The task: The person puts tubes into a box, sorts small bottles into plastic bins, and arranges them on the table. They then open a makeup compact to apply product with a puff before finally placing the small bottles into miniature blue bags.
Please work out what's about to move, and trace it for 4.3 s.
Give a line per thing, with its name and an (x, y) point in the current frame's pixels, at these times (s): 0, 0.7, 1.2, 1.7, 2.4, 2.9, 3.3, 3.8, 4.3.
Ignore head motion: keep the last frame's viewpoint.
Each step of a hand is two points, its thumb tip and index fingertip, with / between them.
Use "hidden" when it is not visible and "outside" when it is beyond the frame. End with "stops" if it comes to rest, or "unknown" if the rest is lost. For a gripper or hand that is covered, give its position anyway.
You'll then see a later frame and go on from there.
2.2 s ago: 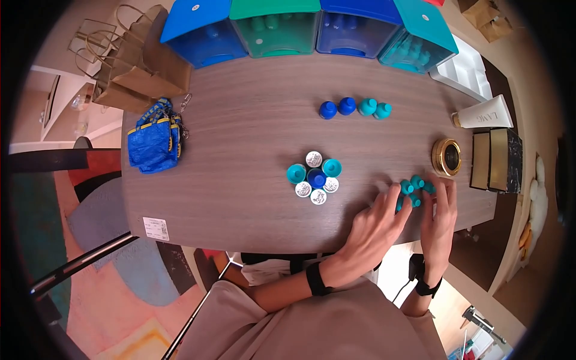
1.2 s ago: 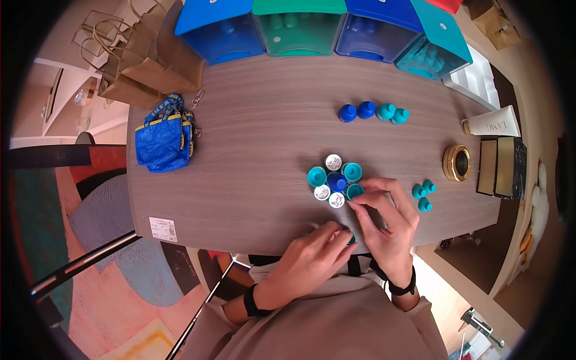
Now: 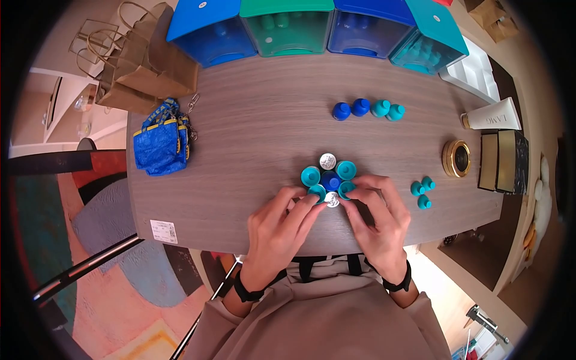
small teal capsule bottle: (428, 184) (428, 184) (418, 189) (415, 188) (330, 149) (328, 154) (329, 161) stops
small teal capsule bottle: (417, 188) (417, 188) (404, 201) (383, 221) (345, 246) (345, 233) (340, 231) (331, 215) (335, 204)
left hand: (322, 208)/(314, 196) (376, 243)/(383, 227) (393, 224)/(412, 192) (369, 237)/(384, 218) (347, 252)/(351, 246) (344, 250)/(346, 242) (335, 248)/(341, 239) (325, 234)/(331, 226) (329, 222)/(333, 218)
right hand: (344, 200)/(352, 193) (431, 195)/(433, 185) (419, 195)/(424, 186) (414, 195)/(418, 182) (338, 157)/(340, 147) (330, 161)/(331, 154) (333, 161)/(331, 155) (354, 161)/(354, 153) (406, 196)/(410, 189)

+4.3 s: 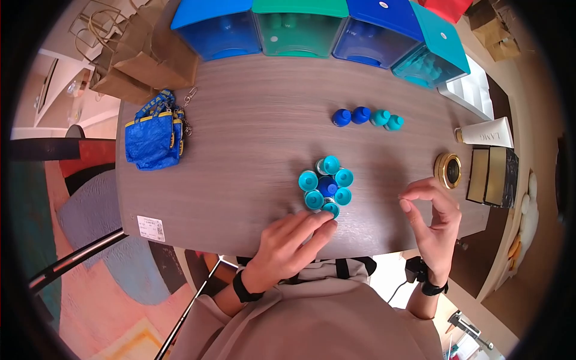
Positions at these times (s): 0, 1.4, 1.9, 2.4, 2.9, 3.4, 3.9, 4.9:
small teal capsule bottle: (414, 212) (414, 212) (414, 212) (414, 212) (414, 212) (396, 214) (392, 209) (334, 168)
left hand: (323, 227)/(328, 223) (319, 232)/(329, 230) (314, 228)/(330, 226) (315, 225)/(325, 226) (299, 223)/(307, 222) (326, 205)/(316, 158) (321, 205)/(330, 167) (320, 201)/(323, 169)
right hand: (400, 204)/(405, 198) (335, 160)/(333, 155) (338, 161)/(335, 159) (339, 157)/(339, 155) (435, 190)/(441, 177) (394, 222)/(400, 209) (395, 216)/(396, 206) (349, 176)/(341, 146)

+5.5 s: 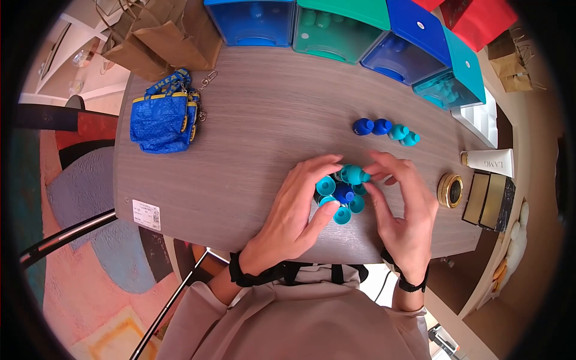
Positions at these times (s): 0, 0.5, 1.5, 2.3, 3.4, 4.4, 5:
small teal capsule bottle: (357, 175) (375, 177) (387, 195) (397, 194) (380, 216) (343, 214) (341, 215)
left hand: (336, 202)/(337, 167) (349, 214)/(355, 162) (344, 201)/(351, 172) (342, 199)/(349, 173) (305, 206)/(306, 181) stops
right hand: (372, 186)/(374, 154) (386, 188)/(390, 162) (385, 206)/(390, 191) (394, 203)/(401, 187) (368, 224)/(384, 211) (335, 224)/(349, 209) (354, 235)/(378, 217)

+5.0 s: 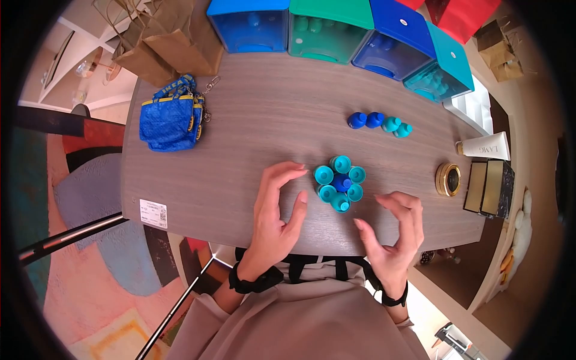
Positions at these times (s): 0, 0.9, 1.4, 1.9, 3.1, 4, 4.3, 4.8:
small teal capsule bottle: (340, 202) (340, 203) (370, 213) (393, 213) (363, 187) (353, 184) stops
left hand: (304, 195)/(304, 172) (331, 223)/(324, 194) (334, 227)/(321, 195) (322, 214)/(317, 196) (314, 210)/(313, 198) stops
right hand: (354, 223)/(375, 202) (341, 220)/(353, 204) (366, 216)/(379, 209) (384, 213)/(391, 207) (359, 196)/(364, 174) (353, 192)/(352, 173) (354, 192)/(351, 172) (353, 192)/(353, 168)

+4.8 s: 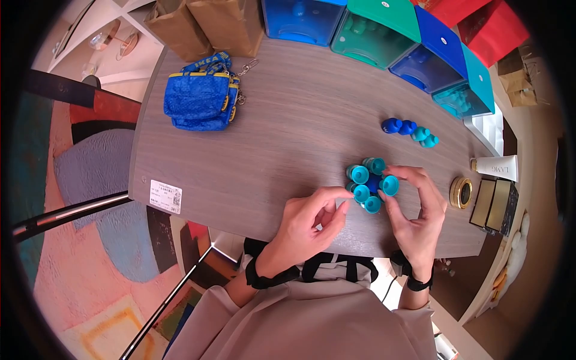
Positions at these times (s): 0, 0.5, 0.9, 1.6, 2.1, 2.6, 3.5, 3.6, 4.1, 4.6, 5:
left hand: (346, 206)/(351, 194) (323, 193)/(332, 196) (305, 190)/(308, 209) (306, 192)/(309, 211) (302, 197)/(310, 214) (332, 214)/(318, 175) (356, 211)/(353, 146) (356, 211)/(353, 145) (357, 209)/(359, 145) (358, 208)/(363, 146) (357, 207)/(366, 145)
right hand: (386, 194)/(392, 171) (409, 208)/(420, 192) (409, 207)/(413, 200) (408, 211)/(412, 204) (451, 214)/(471, 202) (393, 217)/(419, 188) (372, 213)/(389, 167) (373, 212)/(388, 166) (376, 210)/(386, 161) stops

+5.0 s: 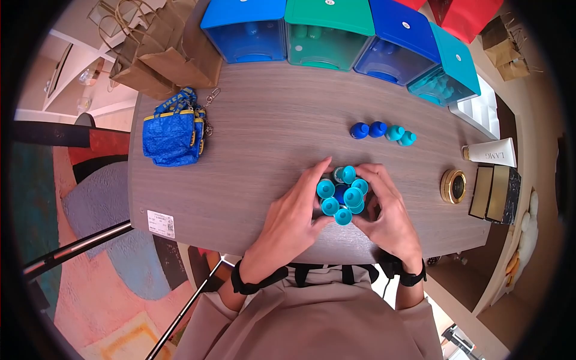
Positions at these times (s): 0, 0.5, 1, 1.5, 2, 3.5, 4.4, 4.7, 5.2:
small teal capsule bottle: (329, 206) (328, 204) (324, 201) (322, 200) stops
small teal capsule bottle: (347, 174) (347, 172) (345, 170) (342, 169) (339, 167) (329, 162) (336, 165) stops
small teal capsule bottle: (343, 216) (341, 214) (338, 212) (334, 211) stops
small teal capsule bottle: (353, 197) (352, 195) (349, 193) (346, 192) stops
left hand: (332, 219)/(328, 158) (330, 217)/(331, 155) (327, 216)/(330, 153) (326, 215)/(328, 151) (322, 212)/(324, 149) stops
right hand: (350, 219)/(352, 171) (348, 217)/(351, 170) (346, 213)/(350, 167) (345, 213)/(347, 166) (343, 210)/(344, 164) (344, 167)/(335, 156) (347, 163)/(353, 160) stops

